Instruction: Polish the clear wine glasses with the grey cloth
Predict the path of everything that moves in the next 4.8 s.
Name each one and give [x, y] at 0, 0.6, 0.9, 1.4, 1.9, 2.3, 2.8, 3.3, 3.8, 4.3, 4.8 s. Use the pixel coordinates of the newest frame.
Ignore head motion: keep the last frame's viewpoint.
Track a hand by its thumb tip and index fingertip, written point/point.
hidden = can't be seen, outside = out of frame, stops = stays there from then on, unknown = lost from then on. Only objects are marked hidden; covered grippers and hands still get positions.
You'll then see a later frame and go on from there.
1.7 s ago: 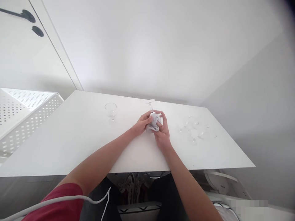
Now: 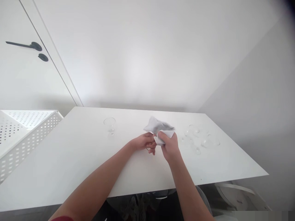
grey cloth: [159, 129] [163, 128] [154, 130] [156, 141] [147, 152] [173, 141] [157, 143] [157, 143] [158, 145] [152, 152] [147, 153]
clear wine glass: [157, 135] [158, 133] [156, 129] [152, 132] [149, 136] [147, 131] [147, 130] [147, 129] [147, 129] [148, 132] [160, 135]
left hand: [157, 138]/[151, 146] [159, 140]/[151, 146] [155, 134]/[153, 141] [150, 125]/[156, 125] [148, 130]/[152, 130] [144, 124]/[146, 123] [145, 129]/[146, 123] [144, 129]/[146, 123] [143, 129]/[146, 125] [148, 132]/[149, 126] [158, 141]/[161, 129]
right hand: [158, 132]/[158, 128] [159, 126]/[165, 122] [149, 129]/[154, 129] [157, 132]/[155, 133] [145, 145]/[146, 147] [165, 142]/[167, 138] [160, 135]/[158, 139] [156, 137]/[155, 142] [155, 142]/[155, 144] [158, 158]/[149, 147] [152, 160]/[148, 146]

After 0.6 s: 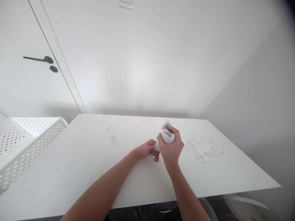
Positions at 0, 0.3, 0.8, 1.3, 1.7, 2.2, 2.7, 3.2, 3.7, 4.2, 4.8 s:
grey cloth: [166, 135] [157, 137] [159, 149] [150, 160] [176, 149] [160, 151] [160, 151] [161, 153] [155, 160] [150, 161] [177, 171]
clear wine glass: [161, 141] [159, 137] [155, 139] [152, 144] [150, 138] [150, 138] [151, 137] [150, 137] [151, 140] [163, 143] [190, 151]
left hand: [162, 147]/[155, 153] [158, 142]/[156, 149] [153, 132]/[159, 132] [151, 137]/[155, 137] [147, 131]/[149, 130] [148, 136]/[149, 130] [148, 136]/[149, 130] [147, 137]/[149, 132] [151, 139]/[152, 133] [161, 149]/[164, 137] [151, 130]/[148, 141]
right hand: [162, 133]/[167, 129] [152, 137]/[157, 136] [160, 140]/[159, 140] [148, 152]/[150, 155] [168, 150]/[170, 146] [163, 143]/[161, 147] [159, 145]/[159, 149] [158, 150]/[158, 151] [161, 167]/[153, 155] [155, 169]/[151, 154] [182, 178]/[175, 160]

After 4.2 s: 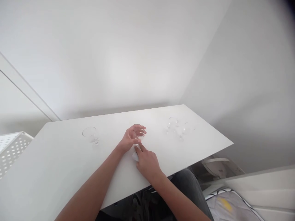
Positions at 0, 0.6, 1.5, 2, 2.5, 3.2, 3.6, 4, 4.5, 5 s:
grey cloth: [136, 154] [161, 155] [171, 146] [117, 163] [126, 133] [142, 132] [140, 128] [134, 131] stops
clear wine glass: [141, 135] [168, 136] [178, 129] [176, 135] stops
clear wine glass: [91, 135] [91, 135] [91, 135] [91, 135] [123, 120] [121, 124] [115, 125] [128, 125] [129, 124] [126, 126]
left hand: [142, 140]/[143, 128] [130, 125]/[130, 136] [139, 131]/[129, 137] [128, 123]/[123, 134] [120, 121]/[127, 121] [117, 120]/[121, 118] [112, 121]/[115, 123] [128, 121]/[129, 123] [127, 122]/[132, 121] [125, 122]/[126, 123]
right hand: [141, 160]/[136, 147] [166, 160]/[159, 147] [175, 152]/[171, 141] [117, 163]/[113, 143] [127, 127]/[128, 126] [146, 124]/[141, 119] [146, 122]/[146, 119] [131, 134]/[138, 118] [131, 132]/[133, 119] [134, 130]/[134, 122]

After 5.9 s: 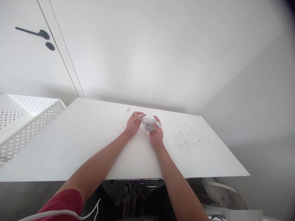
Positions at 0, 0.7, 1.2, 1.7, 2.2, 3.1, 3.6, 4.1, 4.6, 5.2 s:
grey cloth: [150, 124] [156, 125] [156, 122] [153, 120] [155, 123] [154, 125] [151, 124] [156, 124] [154, 125] [148, 129]
clear wine glass: [138, 117] [147, 127] [150, 124] [149, 122] [151, 124] [152, 125] [150, 125] [152, 127] [152, 125] [147, 121]
left hand: [137, 113]/[139, 115] [147, 125]/[146, 118] [149, 126]/[152, 129] [147, 120]/[148, 131] [150, 125]/[145, 134] [153, 129]/[148, 136] [151, 125]/[147, 133] [152, 127]/[147, 136] [151, 134]/[152, 133] [144, 117]/[149, 117]
right hand: [154, 123]/[154, 117] [159, 122]/[159, 120] [160, 122]/[161, 122] [157, 122]/[155, 115] [158, 121]/[153, 121] [155, 123]/[155, 118] [154, 122]/[149, 121] [163, 121]/[155, 121] [151, 125]/[157, 117] [145, 129]/[145, 129]

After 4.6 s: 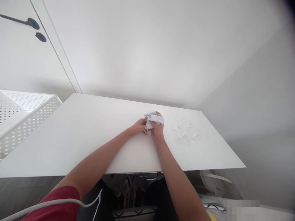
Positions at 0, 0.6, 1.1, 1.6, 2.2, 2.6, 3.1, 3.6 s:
grey cloth: [153, 120] [147, 124] [147, 123] [151, 124] [152, 121] [150, 126] [148, 126] [140, 127]
clear wine glass: [151, 120] [147, 115] [141, 114] [143, 115] [144, 113] [143, 113] [137, 117] [140, 121]
left hand: [151, 128]/[151, 128] [143, 112]/[148, 112] [140, 111]/[143, 108] [144, 120]/[144, 110] [144, 113]/[145, 107] [143, 114]/[144, 108] [134, 119]/[134, 110] [142, 129]/[140, 114]
right hand: [151, 120]/[156, 112] [145, 124]/[144, 124] [148, 121]/[150, 120] [156, 117]/[150, 116] [152, 118]/[152, 118] [151, 118]/[149, 120] [151, 122]/[148, 121] [140, 129]/[139, 126]

